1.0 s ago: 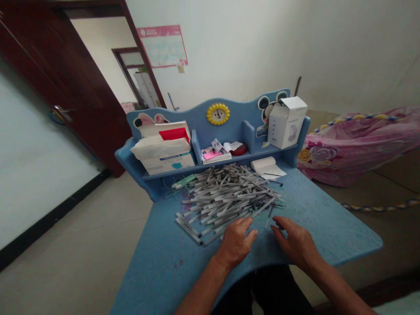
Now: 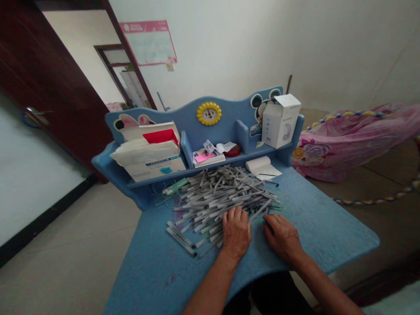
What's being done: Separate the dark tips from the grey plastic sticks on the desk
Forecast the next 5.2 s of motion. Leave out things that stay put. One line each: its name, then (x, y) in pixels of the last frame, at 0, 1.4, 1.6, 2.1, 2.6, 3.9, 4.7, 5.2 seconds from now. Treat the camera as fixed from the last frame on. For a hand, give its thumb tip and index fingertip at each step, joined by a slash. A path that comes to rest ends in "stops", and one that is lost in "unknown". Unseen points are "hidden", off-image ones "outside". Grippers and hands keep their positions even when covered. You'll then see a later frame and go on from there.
left hand: (248, 223)/(248, 214) (232, 216)/(233, 208) (234, 216)/(235, 209) (233, 214)/(236, 211) (233, 214)/(236, 213) (240, 215)/(242, 214) unknown
right hand: (267, 224)/(263, 220) (256, 216)/(251, 215) (257, 213)/(252, 211) (249, 211)/(245, 209) (249, 211)/(247, 208) (261, 199)/(260, 201) (258, 206)/(253, 205) (260, 203)/(258, 207)

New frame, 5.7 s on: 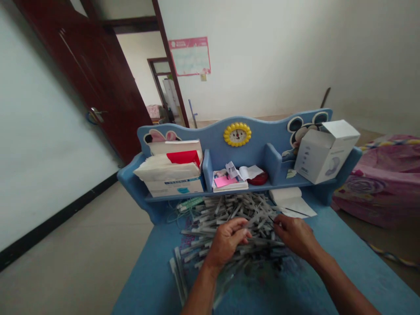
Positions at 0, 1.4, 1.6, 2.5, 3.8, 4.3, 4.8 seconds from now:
grey plastic stick: (249, 225) (239, 236) (240, 235) (252, 239) (246, 237) stops
thin dark pen refill: (274, 222) (264, 215) (264, 217) hidden hidden hidden hidden
left hand: (247, 233)/(249, 227) (234, 242)/(235, 240) (235, 243)/(235, 241) (244, 248)/(244, 244) (242, 249)/(243, 249) (242, 250)/(244, 250) (243, 251)/(244, 253)
right hand: (276, 225)/(276, 228) (262, 217)/(263, 217) (261, 219)/(262, 220) (267, 235)/(265, 237) (259, 228)/(259, 225) (256, 233)/(258, 231) (257, 234)/(259, 234)

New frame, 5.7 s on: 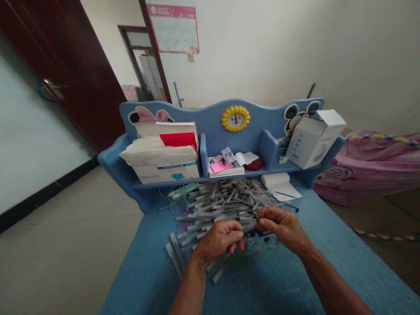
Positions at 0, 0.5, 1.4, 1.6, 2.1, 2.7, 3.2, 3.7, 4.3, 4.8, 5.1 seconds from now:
grey plastic stick: (249, 227) (252, 230) (253, 233) (253, 233) (255, 233) (255, 234) (254, 229) (258, 229) (259, 228) stops
left hand: (244, 234)/(243, 239) (245, 237)/(246, 242) (245, 242)/(246, 245) (245, 241)/(245, 244) (246, 242)/(247, 245) (246, 243)/(248, 246) (245, 238)/(247, 242) (248, 238)/(249, 243) (250, 236)/(251, 242) (252, 235)/(253, 240) (255, 234)/(256, 238)
right hand: (260, 222)/(259, 220) (264, 227)/(262, 230) (264, 231)/(263, 235) (264, 229)/(263, 235) (263, 223)/(273, 243) (265, 231)/(269, 242) (265, 223)/(265, 234) (266, 219)/(273, 234) (268, 221)/(269, 231) (268, 217)/(269, 229) (269, 216)/(274, 231)

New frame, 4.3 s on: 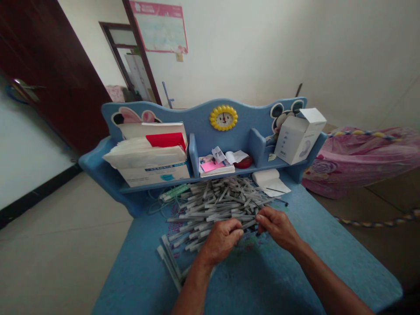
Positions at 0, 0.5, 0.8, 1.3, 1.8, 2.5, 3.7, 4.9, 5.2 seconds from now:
grey plastic stick: (249, 224) (249, 222) (252, 223) (257, 224) (264, 227) (274, 233) hidden hidden hidden
left hand: (241, 233)/(241, 239) (243, 232)/(243, 236) (246, 230)/(247, 234) (248, 231)/(250, 237) (260, 238)/(260, 233) (265, 244)/(269, 247) (235, 228)/(231, 210) (207, 241)/(208, 228) (204, 242)/(204, 227)
right hand: (257, 217)/(259, 227) (257, 213)/(259, 225) (259, 213)/(263, 227) (262, 212)/(268, 226) (270, 213)/(275, 228) (280, 220)/(278, 236) (311, 219)/(305, 219) (310, 220)/(305, 215) (314, 220)/(307, 215)

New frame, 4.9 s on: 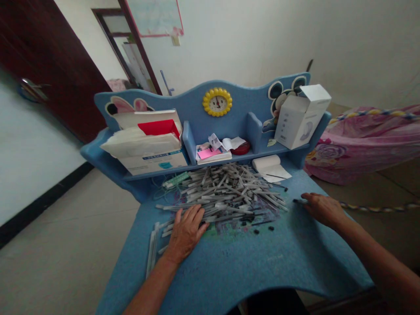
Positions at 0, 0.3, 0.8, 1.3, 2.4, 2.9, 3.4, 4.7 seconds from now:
small dark tip: (256, 231) (256, 231) (256, 231) hidden hidden hidden (223, 204) hidden
left hand: (205, 223)/(206, 211) (202, 223)/(202, 211) (204, 226)/(203, 211) (265, 256)/(272, 244) (261, 211)/(262, 209) (241, 226)/(245, 220) (223, 216)/(227, 209) (215, 215)/(216, 209)
right hand: (307, 204)/(303, 199) (311, 204)/(305, 199) (311, 200)/(308, 203) (309, 200)/(299, 189) (309, 197)/(310, 199) (301, 201)/(301, 201) (269, 214)/(268, 214) (268, 208)/(268, 209)

